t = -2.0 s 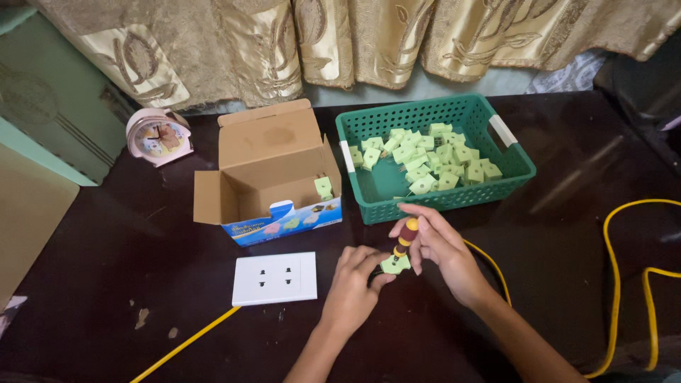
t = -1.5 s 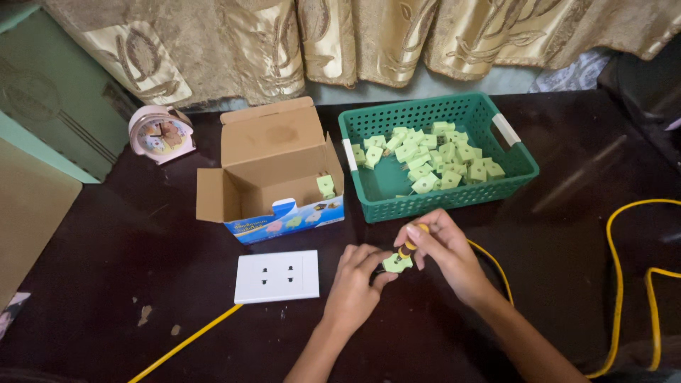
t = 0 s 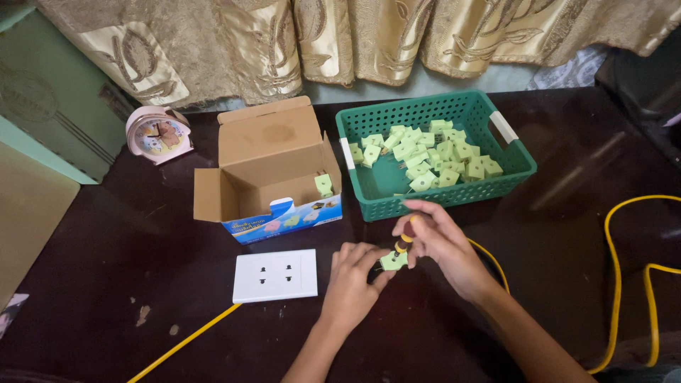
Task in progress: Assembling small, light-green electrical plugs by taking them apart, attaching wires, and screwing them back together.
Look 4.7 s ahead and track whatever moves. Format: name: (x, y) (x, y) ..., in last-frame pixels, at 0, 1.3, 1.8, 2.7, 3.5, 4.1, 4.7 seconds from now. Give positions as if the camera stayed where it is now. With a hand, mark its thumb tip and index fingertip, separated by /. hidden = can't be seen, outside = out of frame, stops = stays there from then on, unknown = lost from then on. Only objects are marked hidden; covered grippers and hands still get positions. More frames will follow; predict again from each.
yellow and maroon screwdriver: (403, 240) (401, 240) (405, 240) (423, 220) (412, 225) stops
light-green plug cover half: (394, 260) (392, 258) (392, 257) (392, 255) (396, 265) (395, 258) (404, 287)
left hand: (393, 274)/(390, 253) (391, 272)/(389, 251) (390, 270)/(387, 249) (389, 269)/(382, 238) (395, 280)/(389, 259) (393, 270)/(390, 251) (401, 278)/(391, 280)
right hand: (416, 224)/(402, 208) (403, 234)/(389, 220) (404, 230)/(414, 225) (436, 208)/(434, 201) (426, 213)/(425, 212) stops

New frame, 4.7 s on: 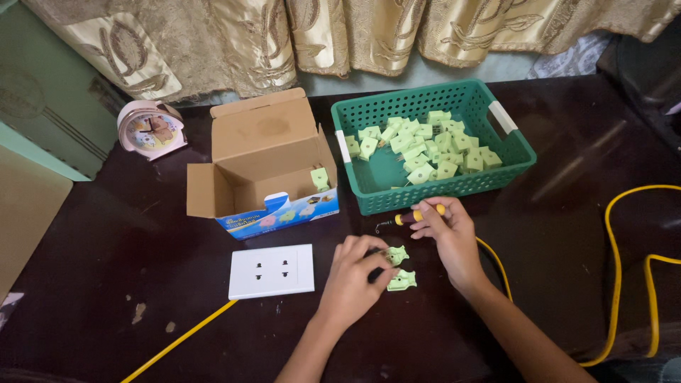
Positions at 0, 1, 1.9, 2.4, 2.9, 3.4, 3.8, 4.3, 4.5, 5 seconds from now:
yellow and maroon screwdriver: (410, 217) (411, 217) (422, 227) (406, 245) (404, 243) (406, 243) (407, 241) stops
brass plug pin: hidden (382, 252) (379, 249) (370, 232) (368, 230) (369, 234) stops
left hand: (399, 272)/(388, 274) (399, 274)/(379, 235) (368, 250)/(368, 257) (363, 238)/(364, 238) (364, 239)/(366, 229) (370, 245)/(369, 238) stops
right hand: (424, 206)/(424, 205) (423, 207)/(424, 204) (415, 228)/(404, 220) (399, 245)/(396, 257) (398, 245)/(396, 256) (397, 255)/(399, 242) (398, 247)/(395, 243) (398, 249)/(397, 238) (400, 252)/(402, 239) (398, 244)/(398, 236)

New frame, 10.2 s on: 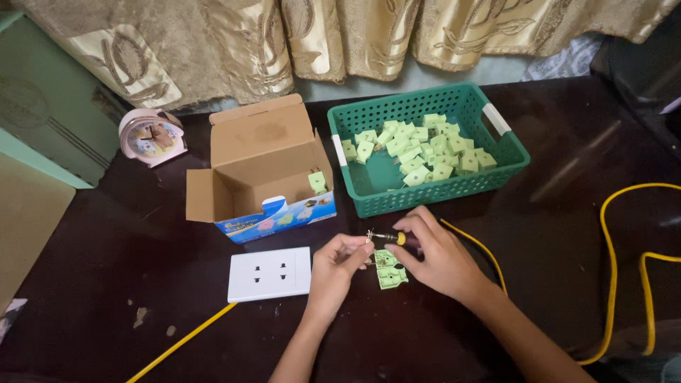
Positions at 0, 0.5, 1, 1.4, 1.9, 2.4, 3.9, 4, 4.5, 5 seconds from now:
yellow and maroon screwdriver: (402, 238) (403, 236) (400, 242) (394, 249) (402, 252) (398, 253) (404, 248) stops
left hand: (370, 246)/(370, 245) (371, 247)/(369, 246) (369, 252)/(368, 247) (363, 258)/(363, 253) (371, 260)/(371, 255) (364, 258)/(363, 258) (353, 255)/(356, 251) (350, 260)/(357, 252) (369, 264)/(368, 257) (364, 259)/(366, 264)
right hand: (390, 250)/(396, 232) (395, 243)/(395, 232) (393, 251)/(393, 240) (385, 260)/(390, 244) (396, 259)/(395, 245) stops

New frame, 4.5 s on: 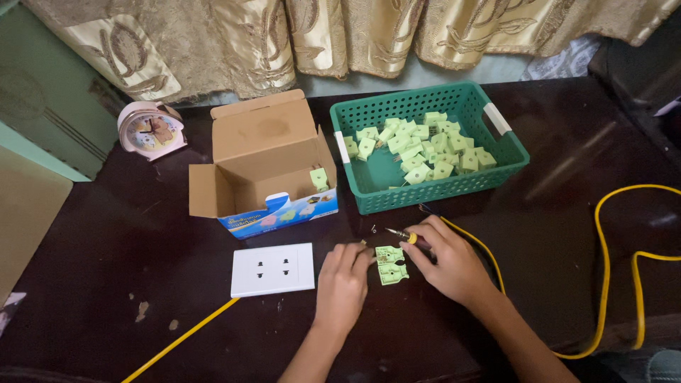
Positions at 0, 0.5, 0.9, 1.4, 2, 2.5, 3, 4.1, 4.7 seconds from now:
yellow and maroon screwdriver: (413, 239) (412, 241) (408, 247) (401, 250) (401, 249) (407, 247) stops
brass plug pin: (379, 259) (379, 257) (369, 234) (371, 239) stops
left hand: (372, 259)/(372, 252) (369, 255)/(370, 259) (364, 246)/(363, 251) (367, 248)/(368, 239) (369, 249)/(368, 243) (373, 251)/(373, 251) stops
right hand: (406, 246)/(405, 237) (404, 249)/(402, 239) (398, 257)/(399, 246) (395, 259)/(393, 251) (394, 259)/(395, 247) (397, 258)/(398, 235) (399, 254)/(401, 249) (401, 252)/(403, 237) (399, 253)/(403, 243)

